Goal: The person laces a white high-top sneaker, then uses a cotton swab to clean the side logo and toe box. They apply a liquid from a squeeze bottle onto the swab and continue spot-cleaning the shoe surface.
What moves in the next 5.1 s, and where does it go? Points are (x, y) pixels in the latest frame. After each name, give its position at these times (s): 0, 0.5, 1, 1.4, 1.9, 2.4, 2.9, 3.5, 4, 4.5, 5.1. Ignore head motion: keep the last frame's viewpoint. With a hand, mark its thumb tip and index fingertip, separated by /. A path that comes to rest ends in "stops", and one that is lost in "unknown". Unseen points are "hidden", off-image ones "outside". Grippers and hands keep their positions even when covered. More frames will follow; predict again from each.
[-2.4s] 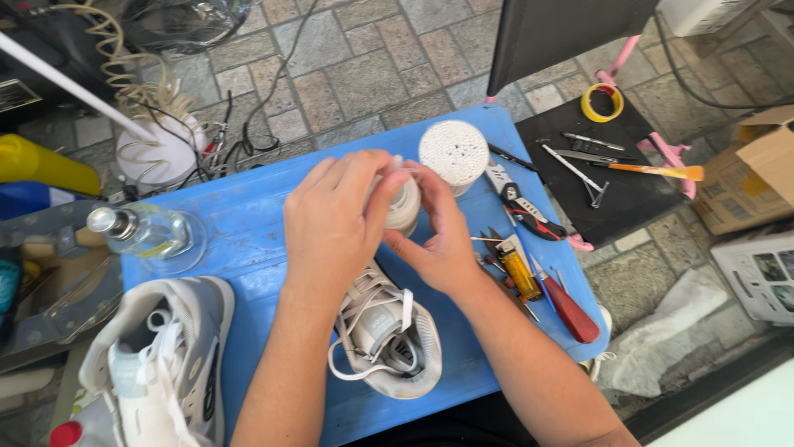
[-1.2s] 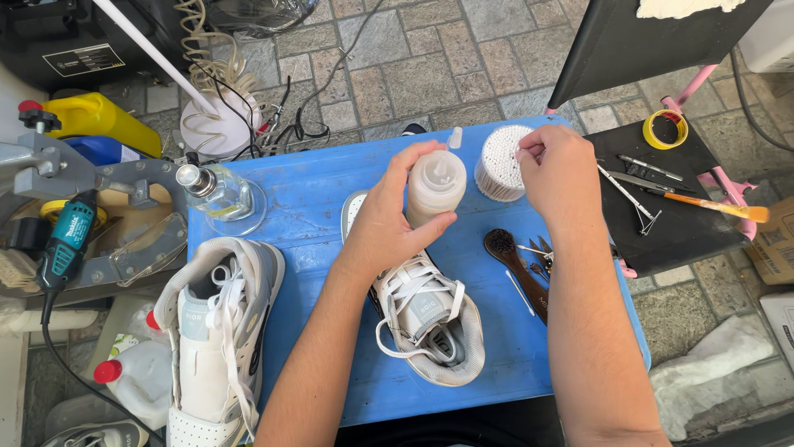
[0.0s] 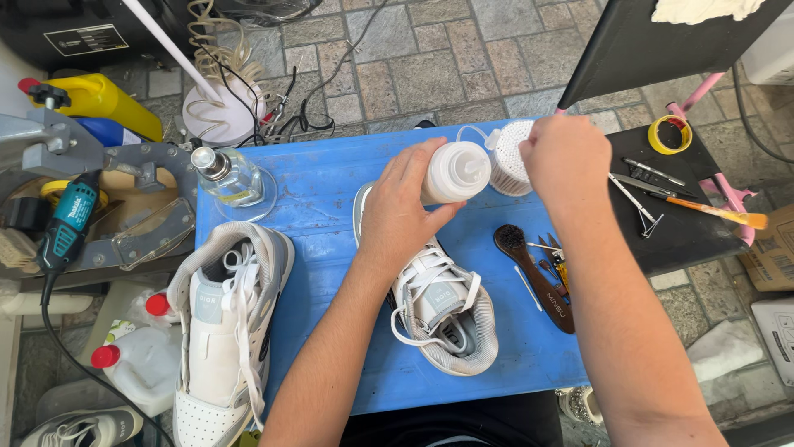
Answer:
translucent white squeeze bottle: (453, 174) (451, 171) (446, 171) (445, 170) (446, 169) (446, 171) (448, 170) (444, 169) (445, 165) (467, 191) (436, 187)
cotton swab: hidden hidden hidden hidden hidden hidden hidden (519, 131) (567, 139) hidden hidden
left hand: (464, 205)/(441, 140) (460, 205)/(437, 139) (458, 203)/(432, 139) (459, 202)/(430, 138) (460, 202)/(431, 137) (460, 203)/(431, 140) (461, 203)/(433, 139) (460, 201)/(428, 138) (450, 193)/(431, 130) (447, 209)/(452, 149) (411, 203)/(407, 188)
right hand: (528, 144)/(537, 145) (555, 133)/(556, 130) (535, 139)/(536, 130) (527, 145)/(530, 133) (531, 148)/(534, 142) (526, 150)/(527, 141) (518, 143)/(521, 137) (527, 129)/(525, 124) (585, 127)/(586, 137) (451, 223)/(480, 159) (426, 212)/(449, 152)

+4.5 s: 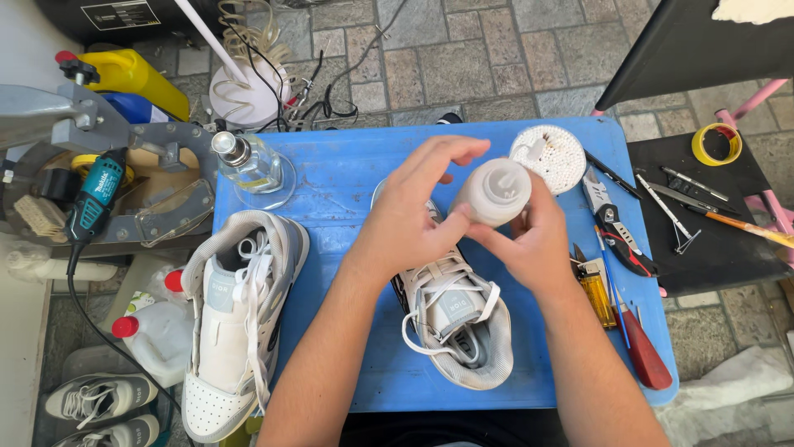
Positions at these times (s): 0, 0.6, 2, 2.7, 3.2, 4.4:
translucent white squeeze bottle: (494, 195) (462, 188) (449, 160) (451, 160) (450, 160) (466, 156)
left hand: (471, 212)/(483, 151) (435, 203)/(432, 188) (395, 200)/(392, 194) (378, 193)/(377, 199) (375, 191)/(377, 192) (408, 198)/(401, 176)
right hand: (473, 225)/(509, 162) (448, 212)/(477, 152) (430, 188)/(440, 141) (432, 189)/(444, 139) (432, 189)/(443, 138) (444, 178)/(482, 129)

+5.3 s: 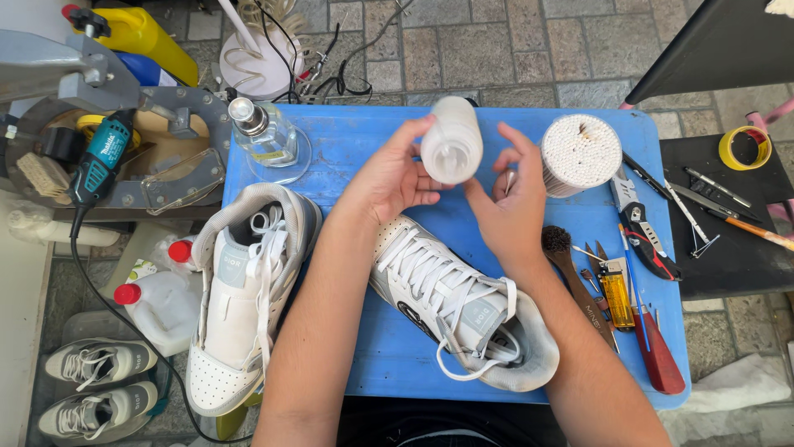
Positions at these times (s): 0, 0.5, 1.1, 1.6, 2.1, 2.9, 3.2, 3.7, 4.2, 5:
translucent white squeeze bottle: (452, 140) (413, 116) (400, 107) (405, 107) (405, 106) (405, 107) (406, 107) (406, 109) (402, 115) (477, 122)
cotton swab: (509, 184) (513, 186) (512, 180) (510, 181) (510, 180) (510, 182) (510, 183) (511, 182) (511, 182) (525, 188)
left hand: (427, 119)/(446, 147) (419, 125)/(420, 119) (425, 129)/(408, 112) (434, 136)/(411, 109) (436, 137)/(410, 110) (435, 137)/(411, 111) (435, 137)/(411, 111) (430, 130)/(414, 118) (415, 111)/(389, 116) (446, 91)/(445, 125)
right hand: (474, 185)/(498, 138) (516, 184)/(522, 181) (525, 181)/(529, 184) (522, 180)/(526, 183) (524, 180)/(527, 183) (523, 181)/(527, 184) (524, 182)/(527, 184) (528, 180)/(528, 187) (531, 180)/(527, 186) (546, 183)/(541, 190)

